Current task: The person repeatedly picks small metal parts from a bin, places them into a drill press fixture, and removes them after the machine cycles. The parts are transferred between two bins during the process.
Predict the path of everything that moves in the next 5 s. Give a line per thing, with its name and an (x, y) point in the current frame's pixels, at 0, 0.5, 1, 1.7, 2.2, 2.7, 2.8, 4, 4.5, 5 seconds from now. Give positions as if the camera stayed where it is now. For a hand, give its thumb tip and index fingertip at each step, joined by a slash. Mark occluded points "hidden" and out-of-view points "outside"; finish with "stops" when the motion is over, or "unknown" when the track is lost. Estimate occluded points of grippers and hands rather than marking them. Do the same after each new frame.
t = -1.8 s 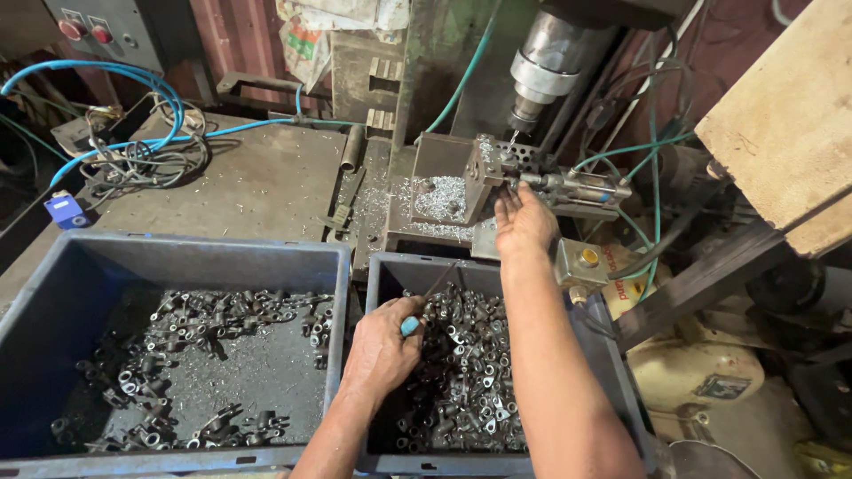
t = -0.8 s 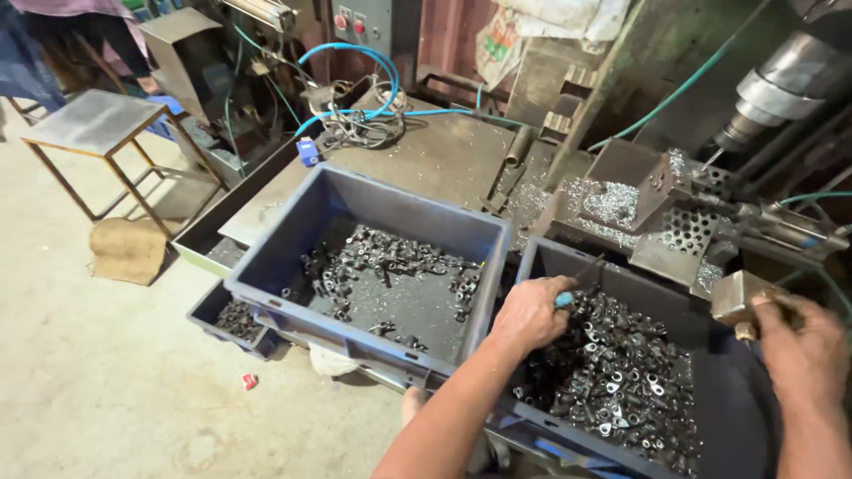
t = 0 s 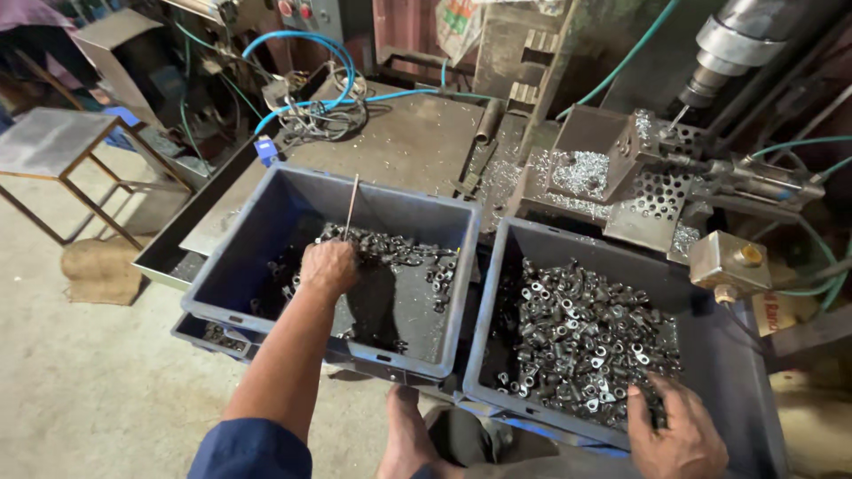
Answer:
thin file with teal handle: (347, 226) (350, 229) (527, 287) (566, 290) (492, 345) (489, 434) (494, 435) (462, 466) outside outside
small dark metal rocker part: hidden hidden hidden (610, 326) (601, 312) (638, 351) (633, 375) hidden hidden hidden
left hand: (347, 260)/(349, 259) (357, 259)/(355, 261) (573, 340)/(555, 322) (603, 340)/(593, 319) (527, 404)/(525, 380) outside outside outside outside outside/(484, 460)
right hand: (637, 386)/(651, 376) (633, 383)/(648, 370) (622, 346)/(628, 326) (600, 327)/(601, 309) (591, 318)/(597, 313) (601, 325)/(609, 331) (563, 340)/(567, 349) (445, 398)/(448, 415) (558, 453)/(573, 441) outside/(540, 476)

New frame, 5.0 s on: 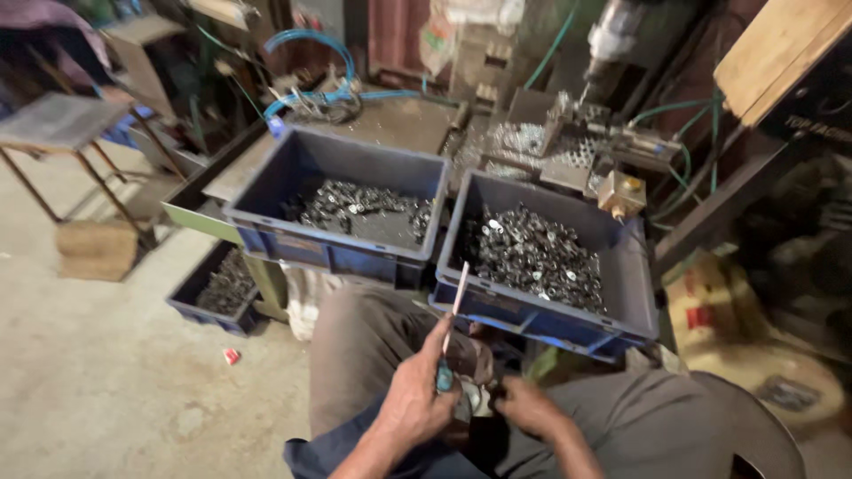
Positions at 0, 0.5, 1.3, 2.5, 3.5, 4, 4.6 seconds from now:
thin file with teal handle: (450, 329) (449, 300) (447, 327) (523, 125) (501, 219) stops
small dark metal rocker part: hidden (511, 299) (554, 267) (636, 286) (586, 144) (585, 139) (581, 126)
left hand: (453, 380)/(450, 310) (457, 339)/(455, 286) (435, 353)/(439, 331) (535, 148)/(532, 144) (488, 233)/(499, 219) stops
right hand: (499, 405)/(499, 395) (523, 368)/(550, 283) (564, 294)/(560, 281) (606, 301)/(609, 296) (593, 158)/(594, 160) (592, 147)/(593, 150) (627, 209)/(646, 204)

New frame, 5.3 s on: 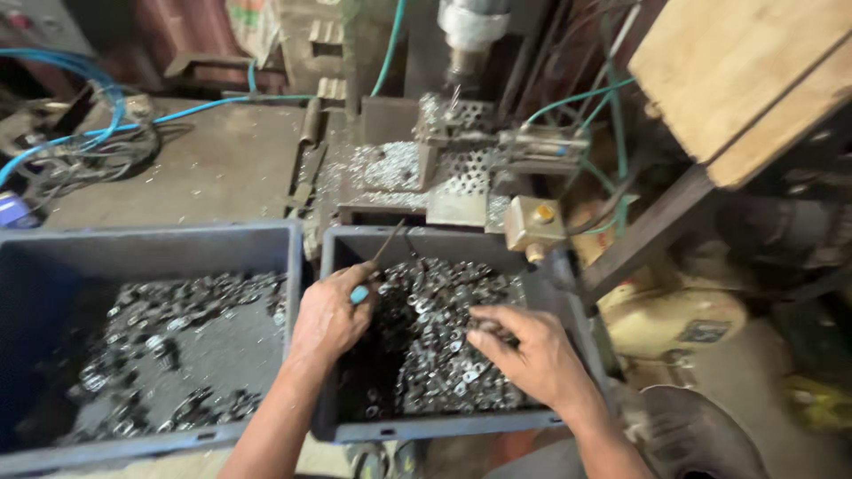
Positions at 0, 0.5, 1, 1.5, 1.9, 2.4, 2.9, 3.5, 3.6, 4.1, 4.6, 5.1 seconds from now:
thin file with teal handle: (374, 263) (229, 245) (127, 303) (157, 309) (180, 314) (431, 301) (451, 310) (418, 275) (410, 270) (441, 140) (365, 202) (371, 257)
small dark metal rocker part: hidden hidden hidden hidden hidden (476, 335) (484, 333) (574, 295) (580, 294) (560, 298) (568, 300) (510, 263)
left hand: (371, 288)/(374, 264) (248, 255)/(242, 240) (152, 347)/(146, 355) (156, 352)/(145, 358) (192, 327)/(175, 330) (448, 345)/(435, 332) (453, 364)/(454, 338) (425, 307)/(415, 274) (418, 279)/(415, 251) (408, 147)/(411, 143) (368, 219)/(364, 207) (371, 275)/(362, 254)
right hand: (476, 336)/(478, 312) (463, 372)/(465, 346) (459, 381)/(462, 352) (458, 374)/(457, 328) (452, 367)/(450, 330) (461, 351)/(459, 327) (465, 338)/(459, 331) (548, 304)/(550, 292) (550, 304)/(555, 291) (545, 306)/(543, 300) (547, 309)/(544, 303) (519, 275)/(513, 262)

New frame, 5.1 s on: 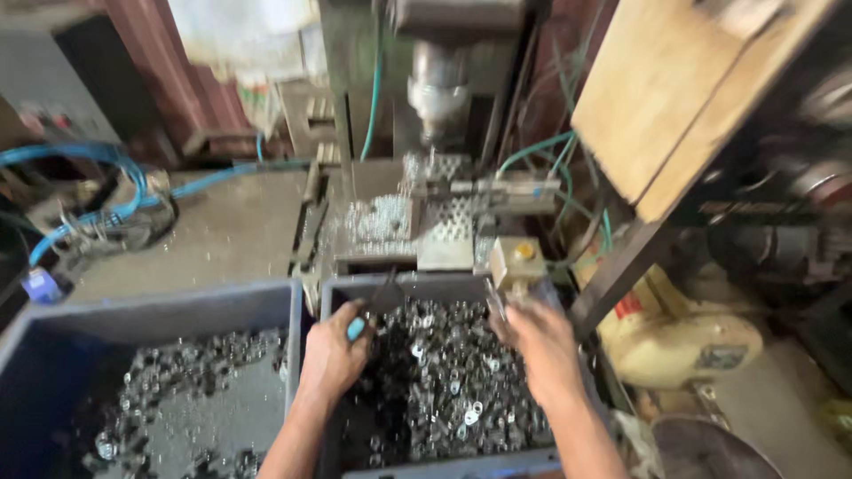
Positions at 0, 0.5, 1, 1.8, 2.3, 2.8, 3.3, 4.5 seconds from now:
thin file with teal handle: (370, 306) (374, 303) (374, 301) (370, 305) (322, 322) (135, 351) (122, 367) (434, 386)
small dark metal rocker part: (498, 303) (448, 195) (436, 188) stops
left hand: (370, 324)/(361, 304) (375, 322)/(369, 302) (375, 321)/(369, 301) (369, 325)/(366, 307) (333, 322)/(328, 307) (151, 398)/(150, 391) (146, 409)/(140, 419) (441, 372)/(436, 369)
right hand: (512, 313)/(506, 301) (463, 199)/(466, 200) (465, 222)/(469, 209) (446, 294)/(443, 245) (535, 341)/(537, 327) (538, 347)/(539, 331) (546, 348)/(543, 341) (467, 385)/(459, 348)

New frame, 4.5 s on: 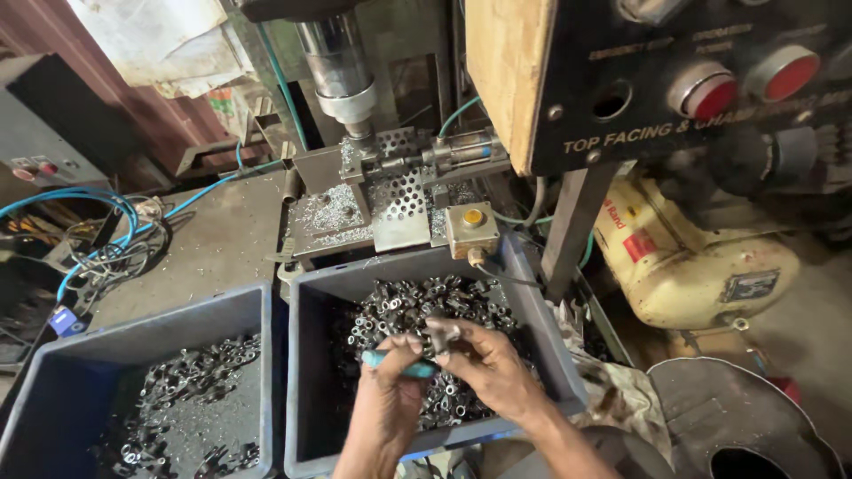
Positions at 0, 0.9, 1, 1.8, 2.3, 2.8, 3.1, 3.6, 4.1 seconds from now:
thin file with teal handle: (403, 365) (368, 322) (353, 278) (336, 182) (341, 294) (348, 293) (349, 294) (349, 294) (335, 292)
small dark metal rocker part: (437, 339) (492, 300) (505, 299) (506, 296) (454, 301) (393, 173) (394, 167) (368, 168) (368, 168)
left hand: (409, 350)/(404, 347) (376, 367)/(361, 306) (354, 305)/(348, 274) (340, 200)/(339, 198) (341, 311)/(336, 294) (347, 310)/(343, 291) (349, 310)/(345, 292) (349, 312)/(345, 291) (338, 307)/(334, 292)
right hand: (439, 358)/(430, 323) (495, 312)/(493, 298) (512, 302)/(510, 291) (511, 304)/(504, 296) (485, 303)/(477, 294) (420, 177)/(423, 179) (421, 159)/(426, 161) (481, 220)/(493, 205) (453, 339)/(461, 314)

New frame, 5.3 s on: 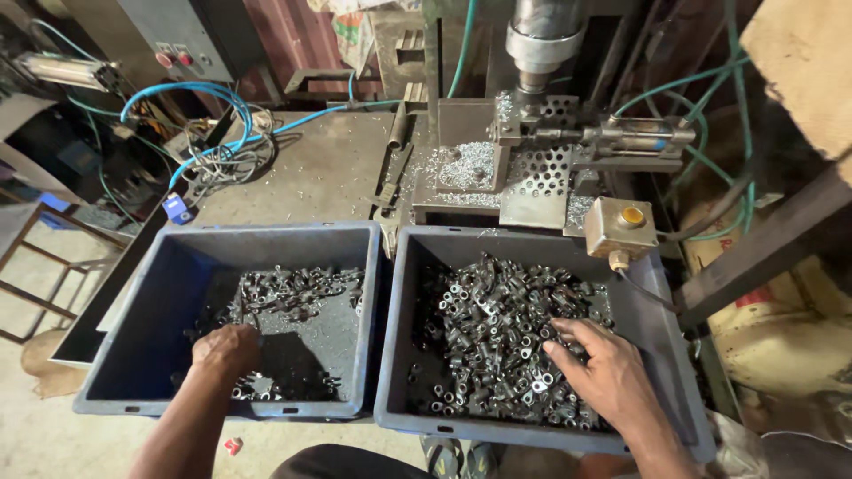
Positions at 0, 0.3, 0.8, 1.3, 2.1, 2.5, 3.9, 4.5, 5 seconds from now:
thin file with teal handle: (244, 319) (262, 318) (506, 340) (448, 301) (416, 294) (424, 291) (437, 265) (451, 266) (450, 265)
small dark metal rocker part: hidden hidden (542, 339) (664, 302) (655, 302) (648, 301) (592, 295) (551, 140) (550, 134)
left hand: (254, 354)/(249, 349) (284, 330)/(271, 325) (535, 332)/(537, 335) (463, 340)/(460, 331) (427, 324)/(415, 293) (428, 311)/(421, 290) (434, 276)/(430, 262) (447, 278)/(444, 264) (449, 277)/(445, 262)
right hand: (550, 346)/(558, 321) (545, 343)/(550, 320) (544, 354)/(555, 322) (650, 310)/(657, 293) (660, 312)/(667, 304) (649, 308)/(656, 302) (609, 299)/(604, 289) (563, 146)/(566, 147) (571, 162)/(568, 159)

